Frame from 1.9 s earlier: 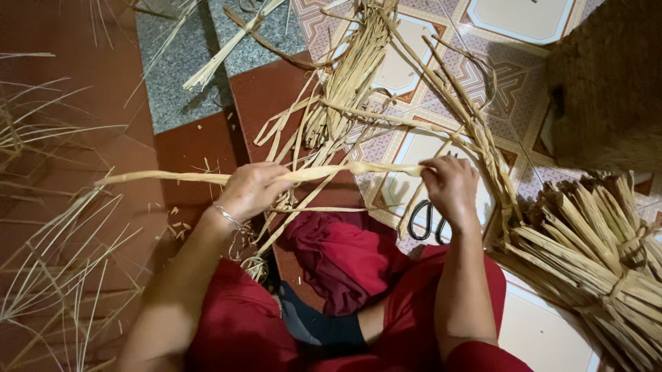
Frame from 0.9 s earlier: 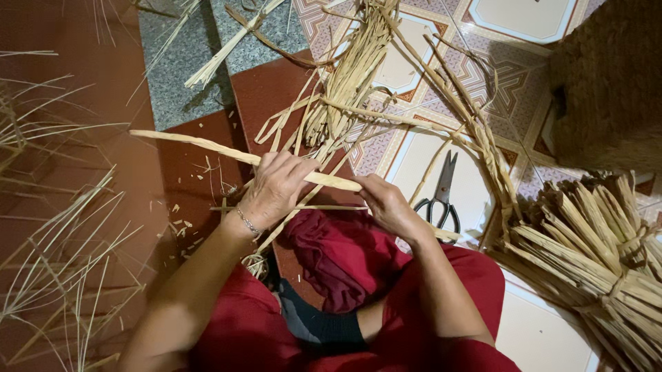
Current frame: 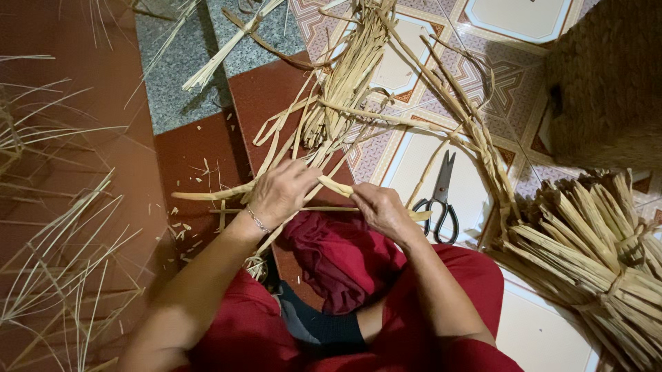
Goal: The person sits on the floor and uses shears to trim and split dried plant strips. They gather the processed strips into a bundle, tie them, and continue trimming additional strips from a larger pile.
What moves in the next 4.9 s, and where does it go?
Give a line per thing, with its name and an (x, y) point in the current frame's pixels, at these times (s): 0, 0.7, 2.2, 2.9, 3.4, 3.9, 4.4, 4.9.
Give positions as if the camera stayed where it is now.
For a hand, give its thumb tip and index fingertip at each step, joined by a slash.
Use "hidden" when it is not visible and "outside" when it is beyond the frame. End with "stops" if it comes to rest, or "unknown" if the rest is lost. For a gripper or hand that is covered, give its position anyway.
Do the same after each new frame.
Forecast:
wide flat dried plant strip: (308, 177) (323, 184) (340, 199) (306, 174) (353, 127) hidden hidden hidden
small bunch of long dried strips: (471, 118) (471, 118) (471, 118) (471, 118) (471, 118) (462, 116) (472, 110) (455, 111)
left hand: (308, 175)/(314, 172) (323, 188)/(322, 180) (341, 196)/(346, 198) (270, 173)/(267, 180) (259, 161)/(257, 143) (289, 190)/(293, 182) (297, 200)/(301, 195) (399, 209)/(395, 211)
right hand: (353, 195)/(351, 193) (347, 201)/(346, 201) (352, 207)/(354, 207) (408, 179)/(407, 177) (426, 159)/(422, 165) (484, 175)/(496, 168) (477, 181)/(477, 180) (435, 158)/(432, 158)

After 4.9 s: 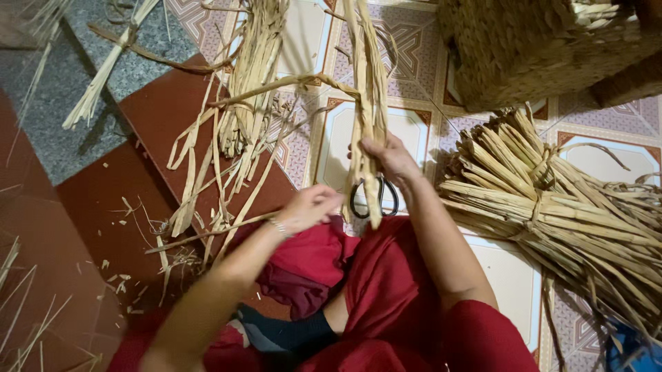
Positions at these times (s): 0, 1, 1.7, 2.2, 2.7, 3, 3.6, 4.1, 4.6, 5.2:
small bunch of long dried strips: (369, 93) (331, 124) (446, 110) (411, 120) (370, 125) (405, 124) (393, 125) (387, 121) (386, 118) (356, 123)
thin brownish dried strip: (222, 229) (222, 229) (222, 229) (222, 229) (222, 229) (216, 226) (155, 131) hidden hidden (182, 138)
long pale dried strip: (253, 191) (253, 191) (253, 191) (253, 191) (253, 191) (253, 191) (253, 191) (253, 191) (245, 177) (302, 134)
slender curved dried strip: (361, 150) (361, 150) (362, 127) (331, 131) hidden hidden hidden hidden hidden hidden
left hand: (339, 201)/(337, 202) (315, 178)/(311, 169) (336, 203)/(333, 202) (328, 184)/(328, 185) (319, 190)/(320, 194) (244, 210)/(247, 204) (194, 164)/(201, 162) (220, 155)/(207, 123) (205, 230)/(200, 222) (296, 185)/(302, 182)
right hand: (364, 140)/(362, 139) (326, 161)/(320, 163) (406, 128)/(409, 137) (383, 142)/(371, 147) (356, 154)/(352, 154) (388, 141)/(381, 147) (373, 142)/(376, 147) (374, 141)/(371, 143) (372, 144)/(370, 145) (342, 157)/(336, 158)

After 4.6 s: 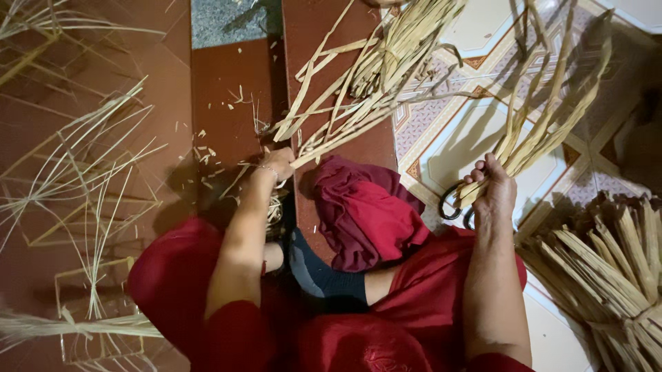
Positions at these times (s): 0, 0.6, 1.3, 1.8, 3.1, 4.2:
small bunch of long dried strips: (530, 134) (489, 127) (499, 126) (497, 116) (515, 127) (430, 97)
long pale dried strip: (346, 136) (429, 116) hidden hidden hidden hidden
bent pale dried strip: hidden hidden (382, 157) (387, 162) (410, 159) (405, 139)
left hand: (293, 167)/(291, 158) (401, 161)/(407, 162) (372, 143)/(374, 133) (376, 143)/(379, 138) (332, 184)/(334, 190) (385, 118)/(396, 120)
right hand: (491, 156)/(488, 156) (452, 156)/(445, 155) (466, 155)/(460, 153) (464, 152)/(455, 155) (472, 154)/(468, 153) (431, 163)/(430, 158)

